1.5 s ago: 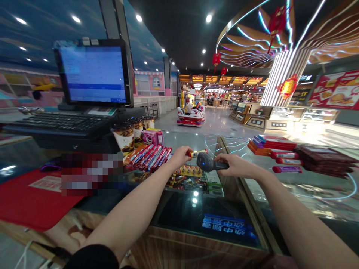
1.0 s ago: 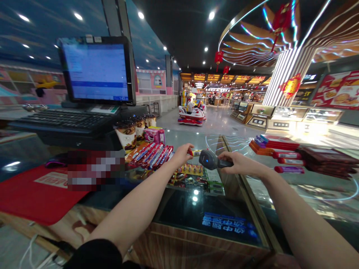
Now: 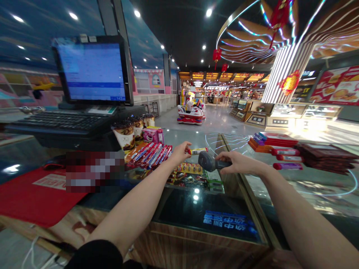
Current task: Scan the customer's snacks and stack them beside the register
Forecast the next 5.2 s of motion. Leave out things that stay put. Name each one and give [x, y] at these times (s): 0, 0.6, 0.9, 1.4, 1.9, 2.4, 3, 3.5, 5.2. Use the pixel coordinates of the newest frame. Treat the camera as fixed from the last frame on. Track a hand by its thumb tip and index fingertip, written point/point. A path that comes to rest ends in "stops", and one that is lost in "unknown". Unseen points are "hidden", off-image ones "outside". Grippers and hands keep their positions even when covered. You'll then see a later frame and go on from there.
yellow candy tube with red ends: [197, 151] [198, 151] [198, 152] [197, 151] [196, 150] [189, 145] [176, 139] [169, 137] [164, 137]
left hand: [190, 157]/[192, 146] [190, 155]/[193, 151] [190, 156]/[193, 151] [188, 160]/[194, 152] [187, 159]/[192, 151] [183, 148]/[185, 143] [161, 135]/[163, 137] [154, 132]/[163, 128] [160, 130]/[164, 133]
right hand: [222, 172]/[216, 163] [215, 155]/[211, 155] [206, 151]/[206, 154] [203, 148]/[206, 147] [203, 146]/[205, 145] [193, 141]/[194, 139] [178, 135]/[177, 133] [171, 133]/[169, 131] [165, 128]/[162, 131]

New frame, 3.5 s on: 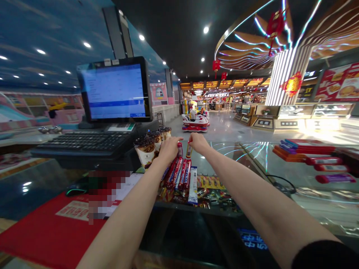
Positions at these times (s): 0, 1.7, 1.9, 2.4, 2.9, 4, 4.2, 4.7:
yellow candy tube with red ends: [189, 149] [184, 149] [183, 148] [182, 148] [182, 145] stops
purple candy tube with red ends: [335, 178] [335, 178] [335, 178] [335, 178] [335, 178] [335, 178] [333, 175] [327, 168]
left hand: [175, 144]/[183, 139] [180, 142]/[183, 145] [181, 139]/[181, 144] [180, 138]/[180, 144] [175, 134]/[178, 135] [240, 146]/[241, 143] [257, 149]/[257, 146] [301, 162]/[302, 158]
right hand: [191, 144]/[190, 142] [185, 140]/[181, 143] [184, 136]/[180, 142] [183, 135]/[181, 141] [197, 134]/[194, 140] [299, 150]/[291, 156] [319, 155]/[312, 158] [355, 165]/[346, 166]

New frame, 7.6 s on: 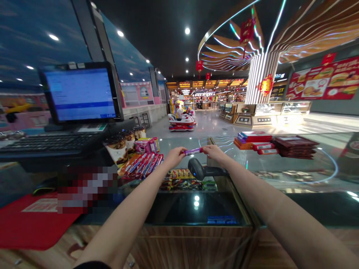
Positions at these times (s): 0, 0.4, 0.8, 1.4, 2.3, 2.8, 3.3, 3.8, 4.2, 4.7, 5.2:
purple candy tube with red ends: [193, 151] [189, 156] [188, 156] [188, 156] [186, 157] [186, 157] [188, 156] [187, 156] [187, 157] [187, 158] [182, 150]
left hand: [185, 155]/[187, 151] [182, 159]/[184, 156] [182, 160]/[184, 157] [181, 161]/[184, 156] [180, 161]/[181, 158] [180, 162]/[181, 158] [180, 161]/[181, 157] [180, 161]/[181, 157] [181, 161]/[181, 158] [180, 161]/[181, 157] [174, 154]/[178, 149]
right hand: [203, 149]/[199, 151] [198, 154]/[198, 158] [201, 154]/[197, 156] [212, 181]/[204, 168] [210, 171]/[204, 163] [209, 173]/[204, 165] [210, 173]/[203, 165] [209, 175]/[204, 167] [201, 158]/[198, 157] [195, 158]/[196, 156] [189, 152]/[190, 150]

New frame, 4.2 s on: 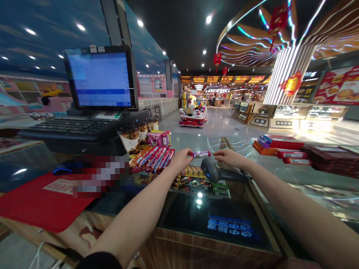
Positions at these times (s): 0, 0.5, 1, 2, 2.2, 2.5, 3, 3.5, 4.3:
purple candy tube with red ends: [200, 155] [201, 155] [196, 147] [175, 138] [174, 141] [172, 142] [175, 143] [181, 146] [179, 144]
left hand: [193, 158]/[193, 155] [192, 157]/[193, 154] [186, 150]/[191, 145] [164, 144]/[170, 140] [159, 137]/[165, 136] [157, 138]/[165, 136] [166, 141]/[173, 138] [169, 146]/[178, 143] [166, 144]/[176, 139]
right hand: [216, 158]/[212, 156] [209, 157]/[209, 155] [202, 150]/[203, 147] [178, 134]/[177, 132] [176, 136]/[175, 134] [173, 138]/[172, 136] [179, 140]/[180, 139] [185, 147]/[185, 145] [185, 148]/[185, 146]

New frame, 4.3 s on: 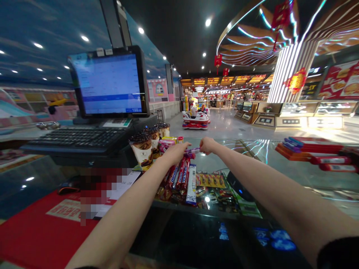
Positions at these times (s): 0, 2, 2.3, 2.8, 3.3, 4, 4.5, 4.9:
purple candy tube with red ends: [194, 150] [191, 151] [191, 151] [192, 154] [191, 159] [186, 164] [186, 165] [187, 162]
left hand: [182, 151]/[191, 145] [188, 150]/[194, 141] [188, 154]/[192, 148] [187, 157]/[191, 151] [187, 159]/[191, 153] [184, 159]/[190, 153] [181, 158]/[190, 154] [182, 156]/[190, 152]
right hand: [201, 154]/[200, 151] [192, 155]/[190, 152] [193, 154]/[190, 154] [194, 157]/[191, 157] [192, 160]/[190, 160] [182, 176]/[184, 172] [188, 177]/[188, 176] [194, 173]/[194, 174]

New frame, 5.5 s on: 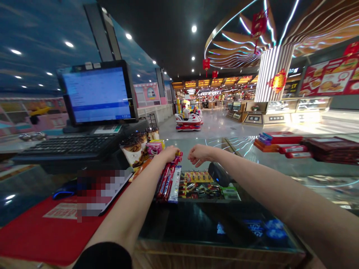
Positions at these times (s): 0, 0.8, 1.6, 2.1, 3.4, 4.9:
purple candy tube with red ends: [176, 161] [176, 159] [171, 156] [169, 154] stops
pair of red candy tubes: [296, 152] [296, 152] [296, 152] [296, 152] [294, 147] [291, 159]
left hand: [174, 155]/[180, 151] [174, 155]/[179, 152] [192, 145]/[199, 144] [236, 145]/[240, 142] [298, 156]/[283, 144] [298, 173]/[283, 155]
right hand: [190, 160]/[189, 160] [208, 153]/[206, 154] [252, 153]/[251, 152] [304, 161]/[298, 157] [316, 159]/[306, 151] [304, 161]/[296, 156]

